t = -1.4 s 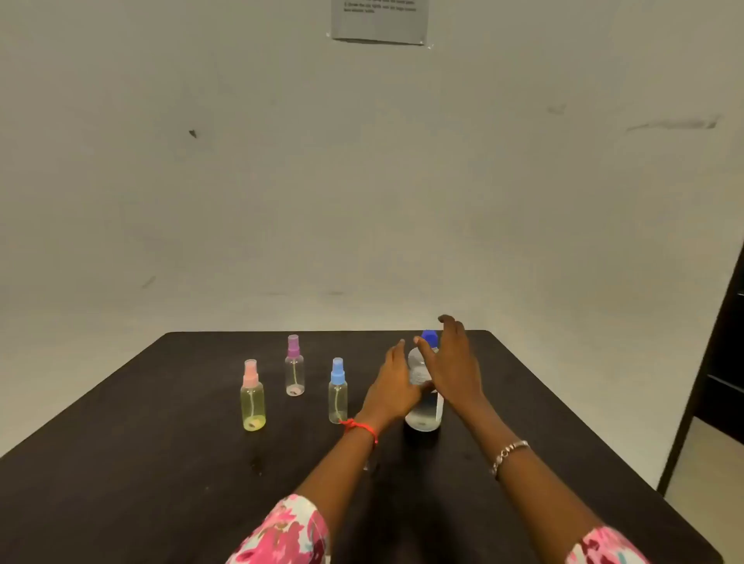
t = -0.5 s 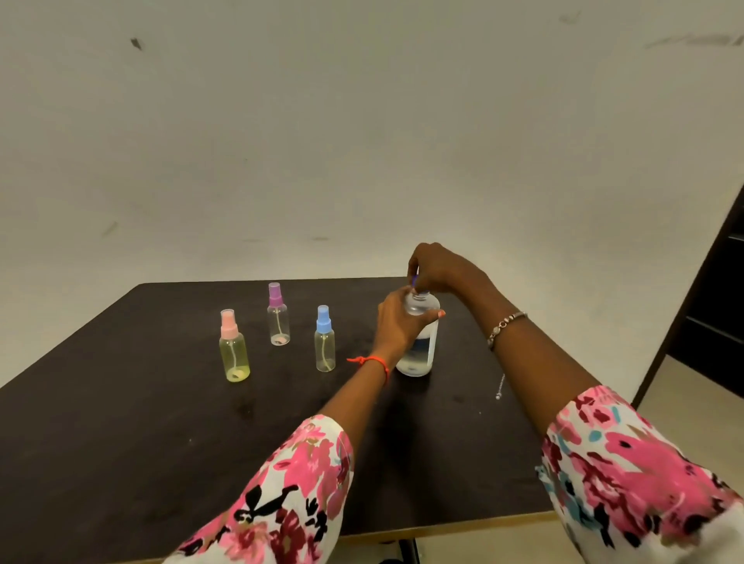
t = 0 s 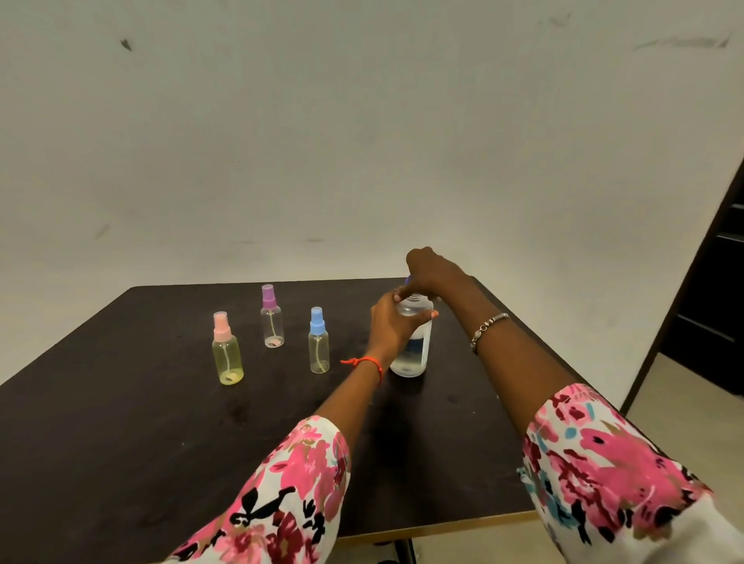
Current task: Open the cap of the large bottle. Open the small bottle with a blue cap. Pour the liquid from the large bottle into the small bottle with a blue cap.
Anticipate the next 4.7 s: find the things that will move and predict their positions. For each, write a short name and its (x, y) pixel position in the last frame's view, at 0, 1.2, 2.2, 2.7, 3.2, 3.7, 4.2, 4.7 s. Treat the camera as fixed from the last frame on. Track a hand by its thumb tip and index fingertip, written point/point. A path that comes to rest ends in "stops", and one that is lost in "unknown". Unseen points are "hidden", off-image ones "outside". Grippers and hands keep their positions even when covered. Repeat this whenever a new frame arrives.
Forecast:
dark blue screw cap: (410, 280) (449, 279) (438, 399) stops
small yellowish clear bottle (blue spray set): (319, 352) (319, 352) (319, 352) (325, 351) (327, 346) (328, 341) (296, 348) (308, 355)
light blue spray cap with tube: (317, 321) (317, 321) (317, 321) (325, 316) (330, 321) (336, 311) (369, 346) (368, 381)
left hand: (436, 312)/(412, 294) (440, 314)/(401, 298) (329, 352)/(296, 329) (331, 345)/(328, 334) (337, 342)/(331, 329) (341, 343)/(331, 327) (310, 348)/(301, 345) (324, 348)/(316, 344)
right hand: (398, 298)/(413, 285) (436, 286)/(438, 282) (327, 322)/(344, 312) (319, 329)/(327, 327) (322, 324)/(328, 319) (338, 325)/(331, 324) (369, 349)/(371, 337) (359, 388)/(372, 372)

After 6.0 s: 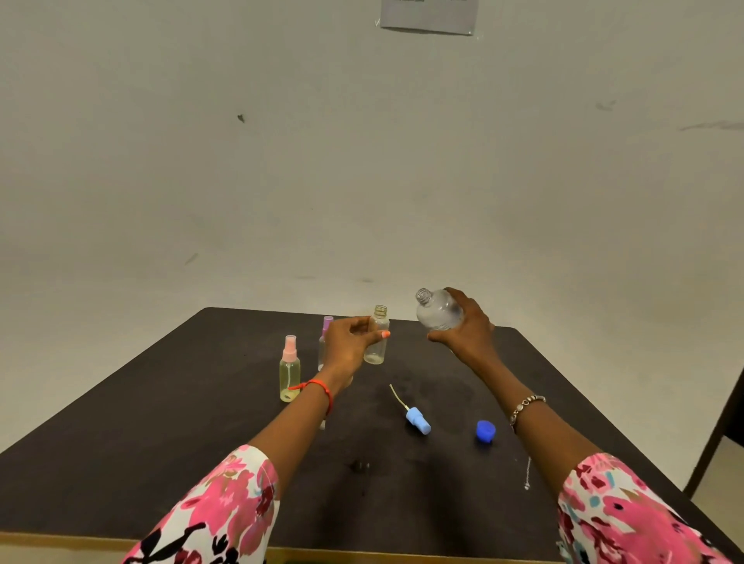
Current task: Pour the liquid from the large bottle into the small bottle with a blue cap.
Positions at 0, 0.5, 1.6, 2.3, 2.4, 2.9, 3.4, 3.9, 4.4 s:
large clear bottle with label: (448, 314) (442, 302) (449, 296) stops
left hand: (388, 334)/(374, 320) (390, 331)/(377, 315) (396, 329)/(381, 311) (399, 330)/(383, 312) (399, 330)/(384, 313) (402, 331)/(389, 314) stops
right hand: (423, 335)/(441, 293) (420, 326)/(425, 277) (426, 322)/(421, 271) stops

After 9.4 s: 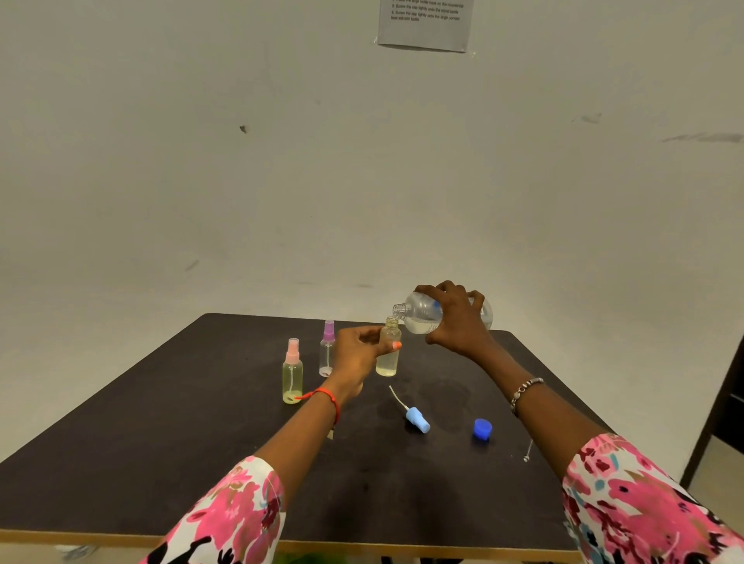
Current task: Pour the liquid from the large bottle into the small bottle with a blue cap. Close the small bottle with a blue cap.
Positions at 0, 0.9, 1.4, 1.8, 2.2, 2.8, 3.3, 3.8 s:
large clear bottle with label: (444, 313) (445, 371) stops
small yellowish clear bottle (blue spray set): (388, 349) (384, 357) (376, 356) (375, 351) (384, 341) (389, 324) (381, 323) (374, 327)
light blue spray cap with tube: (417, 420) (417, 420) (416, 421) (429, 276) (406, 265) (396, 283) (384, 284) (381, 289)
left hand: (400, 344)/(388, 329) (393, 354)/(382, 340) (386, 352)/(373, 339) (385, 345)/(373, 332) (394, 334)/(381, 320) (400, 312)/(388, 301) (390, 310)/(375, 298) (384, 315)/(373, 301)
right hand: (424, 336)/(418, 290) (427, 365)/(455, 336) (420, 420)/(413, 420) (418, 281)/(420, 283) (394, 271)/(403, 278) (383, 278)/(393, 283) (391, 280)/(392, 273) (369, 296)/(378, 295)

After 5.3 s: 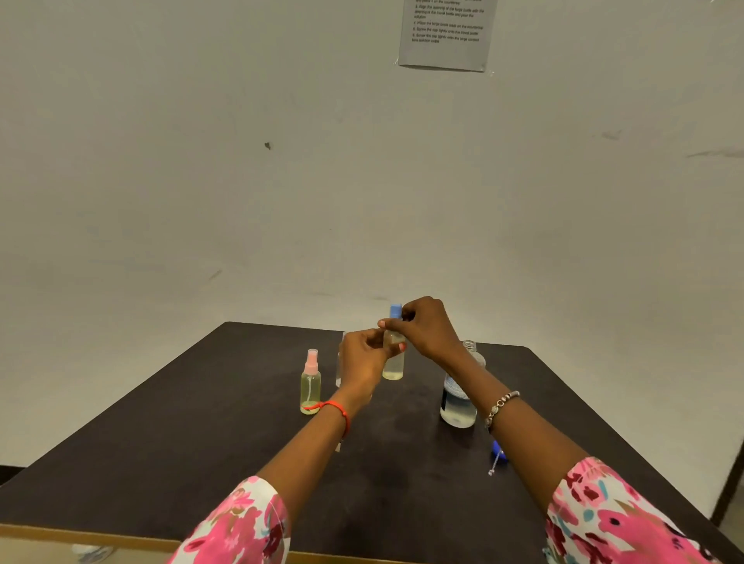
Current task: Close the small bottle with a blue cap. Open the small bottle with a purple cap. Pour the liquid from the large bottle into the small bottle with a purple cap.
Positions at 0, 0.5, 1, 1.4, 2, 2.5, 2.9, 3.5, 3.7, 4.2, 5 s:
small yellowish clear bottle (blue spray set): (394, 355) (401, 383) (400, 389) stops
light blue spray cap with tube: (395, 317) (403, 355) (402, 358) stops
small clear bottle (purple spray set): (341, 370) (341, 370) (341, 370) (341, 370) (362, 349) (386, 359) (390, 363) (390, 368) (387, 379) (368, 383) (372, 388)
purple spray cap with tube: (346, 341) (346, 341) (346, 341) (345, 342) (366, 317) (392, 327) (402, 333) (406, 334) (420, 322) (424, 424) (426, 434)
left hand: (403, 341)/(395, 331) (385, 415)/(360, 390) (374, 449)/(365, 413) (374, 447)/(365, 413) (378, 359)/(350, 331) (401, 353)/(389, 342) (412, 356)/(397, 346) (412, 366)/(395, 347) (400, 378)/(385, 359) (381, 381)/(366, 366) (385, 383)/(367, 367)
right hand: (380, 321)/(407, 334) (392, 362)/(406, 364) (383, 343)/(401, 333) (340, 350)/(339, 331) (359, 323)/(360, 300) (373, 332)/(389, 335) (378, 336)/(377, 325) (397, 344)/(400, 342) (417, 333)/(406, 328) (415, 430)/(411, 416) (409, 441)/(411, 413)

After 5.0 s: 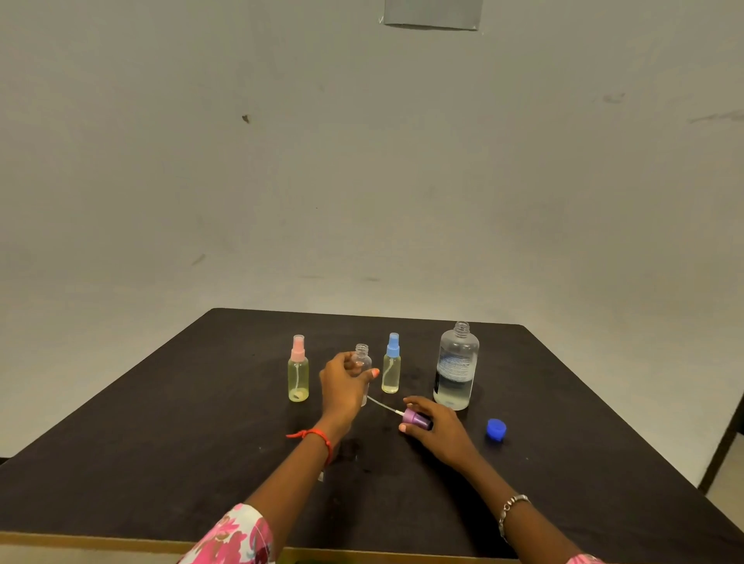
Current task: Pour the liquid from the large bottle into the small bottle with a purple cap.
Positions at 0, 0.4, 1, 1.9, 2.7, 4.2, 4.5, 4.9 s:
large clear bottle with label: (456, 367) (456, 367) (446, 339) (430, 302) (427, 304) stops
small clear bottle (purple spray set): (360, 374) (360, 373) (365, 356) (373, 347) (368, 348) (368, 355) stops
left hand: (375, 369)/(356, 352) (375, 367)/(354, 350) (379, 348)/(360, 333) (385, 338)/(367, 320) (380, 340)/(362, 320) (382, 348)/(365, 328) stops
right hand: (400, 427)/(403, 398) (432, 370)/(461, 347) (425, 343)/(447, 310) (405, 326)/(409, 280) (398, 328)/(402, 284) stops

